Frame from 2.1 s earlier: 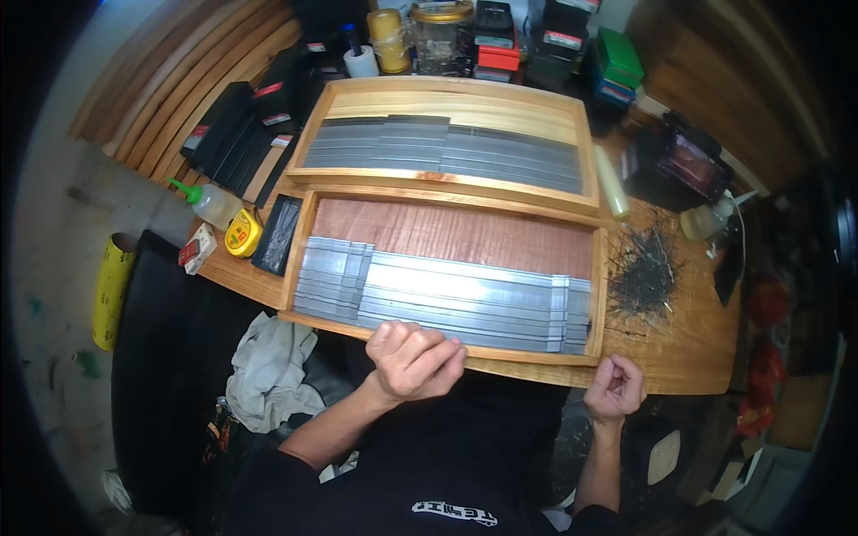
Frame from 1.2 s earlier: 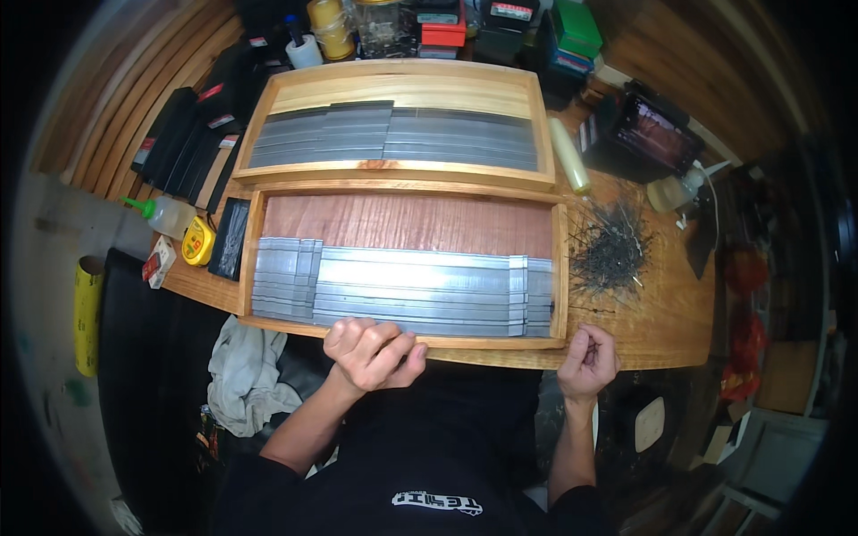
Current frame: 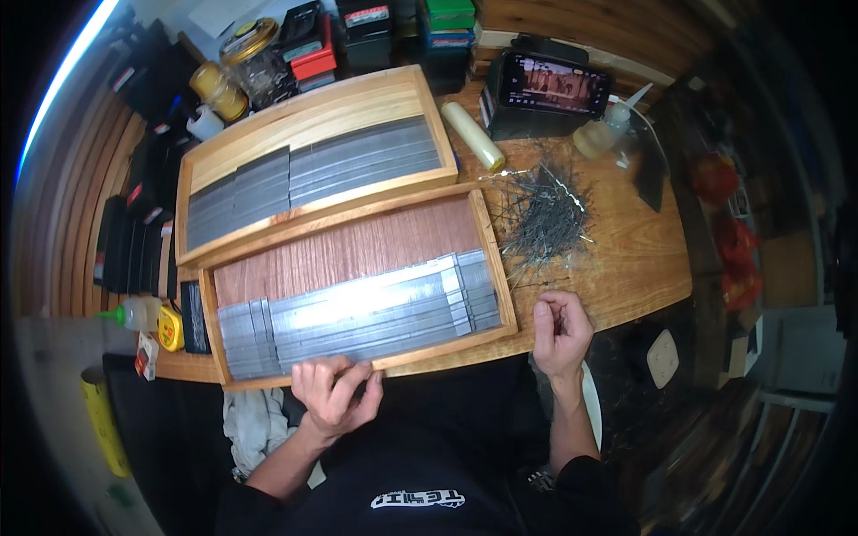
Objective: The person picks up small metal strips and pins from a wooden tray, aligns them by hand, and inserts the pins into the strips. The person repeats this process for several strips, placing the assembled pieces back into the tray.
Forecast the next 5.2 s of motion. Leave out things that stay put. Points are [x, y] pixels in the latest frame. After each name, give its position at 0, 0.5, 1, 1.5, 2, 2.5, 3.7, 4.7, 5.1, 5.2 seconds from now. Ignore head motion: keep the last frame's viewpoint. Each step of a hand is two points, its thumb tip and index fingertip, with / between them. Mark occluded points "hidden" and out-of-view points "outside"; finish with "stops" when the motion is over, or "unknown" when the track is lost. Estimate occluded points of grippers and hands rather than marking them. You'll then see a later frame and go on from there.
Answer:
small stack of grey metal pin strips: [264, 335] [264, 335] [264, 335] [264, 335] [269, 332] [230, 368] [279, 450] [342, 434] [409, 410] [418, 409]
white cloth rag: [255, 429] [255, 429] [255, 429] [255, 429] [255, 429] [255, 429] [269, 420] [425, 443] [458, 407] [458, 407]
left hand: [370, 374]/[364, 368] [375, 369]/[363, 363] [376, 368]/[367, 363] [293, 382]/[281, 376] [303, 378]/[284, 364] [268, 357]/[266, 341] [278, 446]/[276, 444] [306, 462]/[305, 455] [418, 411]/[425, 401] [428, 407]/[435, 399]
right hand: [537, 301]/[542, 300] [531, 297]/[536, 297] [462, 326]/[489, 313] [299, 308]/[292, 298] [264, 299]/[272, 298] [241, 357]/[248, 348] [360, 423]/[352, 407] [519, 449]/[489, 423] [475, 435]/[481, 415] [458, 448]/[468, 427]

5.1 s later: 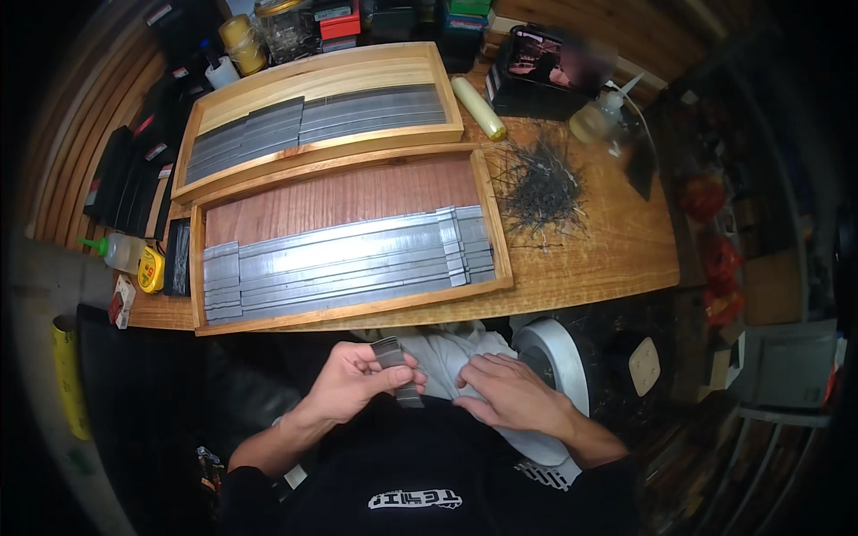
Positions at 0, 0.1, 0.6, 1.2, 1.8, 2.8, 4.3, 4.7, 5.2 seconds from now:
small stack of grey metal pin strips: [398, 370] [407, 372] [422, 365] [426, 360] [434, 341] hidden [387, 363] [388, 364] [383, 374]
left hand: [407, 372]/[414, 363] [417, 372]/[424, 365] [432, 353]/[439, 352] [433, 364]/[440, 356] [433, 334]/[452, 317] [414, 359]/[429, 339] [396, 368]/[403, 352] [399, 371]/[404, 354] [392, 379]/[397, 360]
right hand: [464, 411]/[470, 389] [446, 421]/[458, 398] [419, 409]/[414, 393] [426, 408]/[421, 396] [434, 343]/[428, 328] [416, 373]/[407, 356] [391, 369]/[385, 355] [391, 369]/[387, 355] [386, 379]/[382, 367]

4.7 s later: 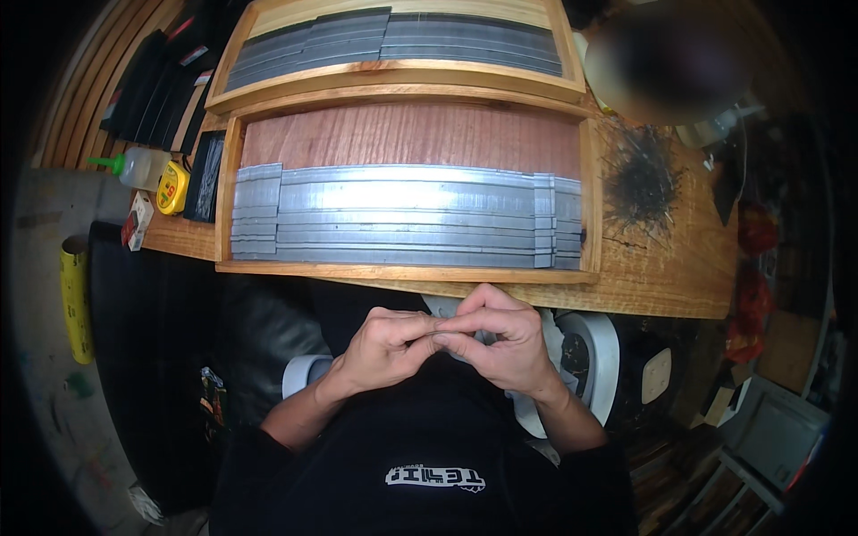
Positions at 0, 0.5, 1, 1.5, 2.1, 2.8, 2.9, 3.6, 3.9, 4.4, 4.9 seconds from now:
small stack of grey metal pin strips: [436, 334] [428, 344] [424, 345] [420, 338] [404, 339] [407, 343] [407, 343] [409, 343] [407, 341] stops
left hand: [444, 342]/[454, 324] [435, 349]/[446, 329] [436, 353]/[444, 334] [429, 346]/[438, 328] [420, 345]/[424, 326] [424, 348]/[427, 337] [423, 349]/[426, 338] [420, 349]/[425, 336] [415, 349]/[418, 329] [419, 347]/[423, 327] [422, 345]/[424, 330]
right hand: [440, 341]/[438, 325] [431, 351]/[430, 338] [425, 353]/[426, 337] [420, 345]/[418, 329] [406, 346]/[401, 331] [406, 351]/[403, 337] [407, 352]/[404, 337] [410, 351]/[405, 335] [409, 349]/[401, 333] [409, 347]/[403, 330] [410, 345]/[404, 326]

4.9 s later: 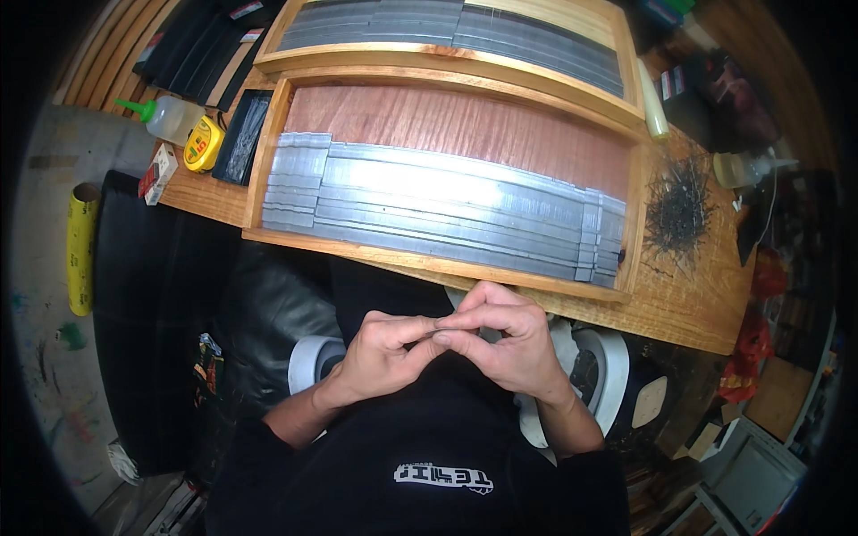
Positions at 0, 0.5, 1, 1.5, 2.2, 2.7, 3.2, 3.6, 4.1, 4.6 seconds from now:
small stack of grey metal pin strips: [437, 331] [435, 330] [437, 329] [438, 329] [441, 330] [444, 335] [445, 336] [444, 333] [416, 335] [506, 167]
left hand: [450, 342]/[454, 327] [451, 342]/[457, 325] [450, 339]/[456, 324] [449, 341]/[456, 324] [451, 340]/[459, 321] [450, 342]/[458, 322] [449, 342]/[461, 322] [452, 341]/[464, 320] [458, 331]/[471, 312] [533, 190]/[556, 169]
right hand: [440, 341]/[438, 321] [440, 337]/[438, 321] [439, 338]/[439, 322] [440, 337]/[441, 321] [444, 338]/[448, 324] [446, 340]/[452, 331] [450, 341]/[455, 331] [452, 337]/[454, 326] [622, 321]/[630, 318] [610, 188]/[611, 178]

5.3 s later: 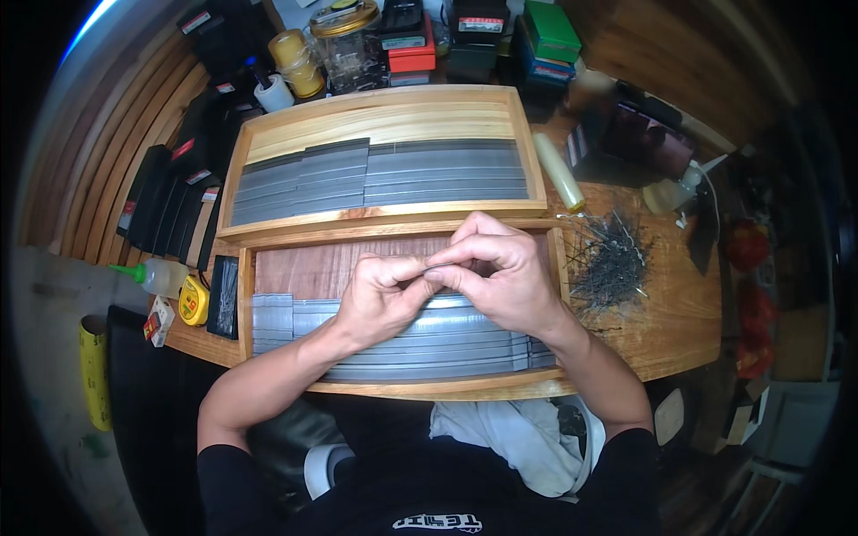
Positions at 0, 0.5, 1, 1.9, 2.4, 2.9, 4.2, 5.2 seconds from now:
small stack of grey metal pin strips: [426, 272] [430, 275] [431, 279] [432, 281] [433, 277] [434, 278] [421, 284] [578, 260]
left hand: [443, 279]/[451, 268] [445, 282]/[457, 270] [446, 285]/[448, 288] [445, 286]/[447, 292] [443, 286]/[448, 288] [444, 288]/[455, 278] [450, 288]/[461, 264] [565, 284]/[566, 267]
right hand: [436, 275]/[431, 264] [438, 280]/[434, 267] [434, 287]/[431, 271] [435, 290]/[433, 277] [435, 287]/[433, 271] [439, 287]/[437, 274] [609, 244]/[607, 231] [613, 260]/[616, 249]

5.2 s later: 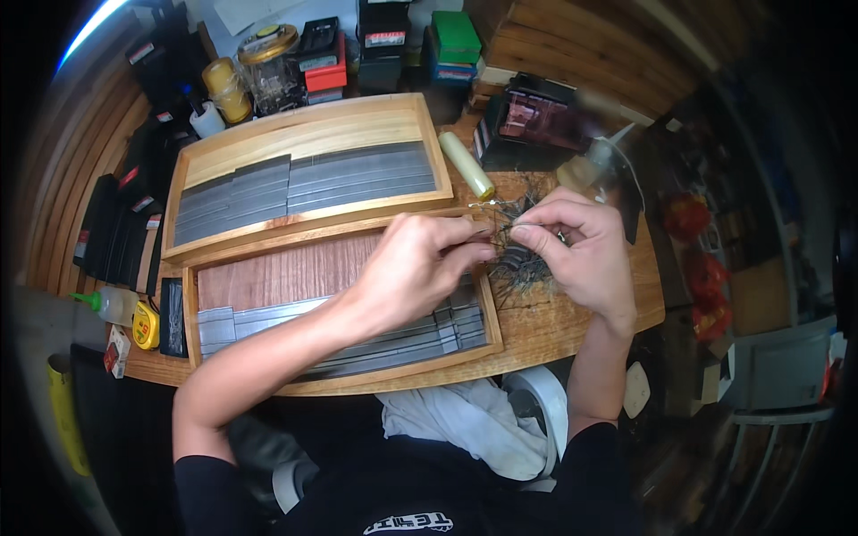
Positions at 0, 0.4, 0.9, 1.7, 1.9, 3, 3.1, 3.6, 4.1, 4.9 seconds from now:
small stack of grey metal pin strips: [483, 239] [516, 241] [427, 235] [351, 266] stops
left hand: [472, 261]/[473, 247] [523, 254]/[520, 248] [445, 252]/[447, 238] [365, 274]/[370, 273] [365, 273]/[367, 280] [368, 275]/[370, 283] [369, 276]/[372, 282] [368, 277]/[378, 268] [369, 277]/[378, 267] [369, 273]/[378, 259]
right hand: [515, 232]/[517, 222] [536, 243]/[537, 234] [494, 244]/[491, 236] [356, 267]/[350, 256] [355, 270]/[347, 256] [355, 273]/[352, 260] [355, 273]/[353, 261] [357, 273]/[355, 261] [360, 270]/[358, 260] [363, 263]/[359, 254]

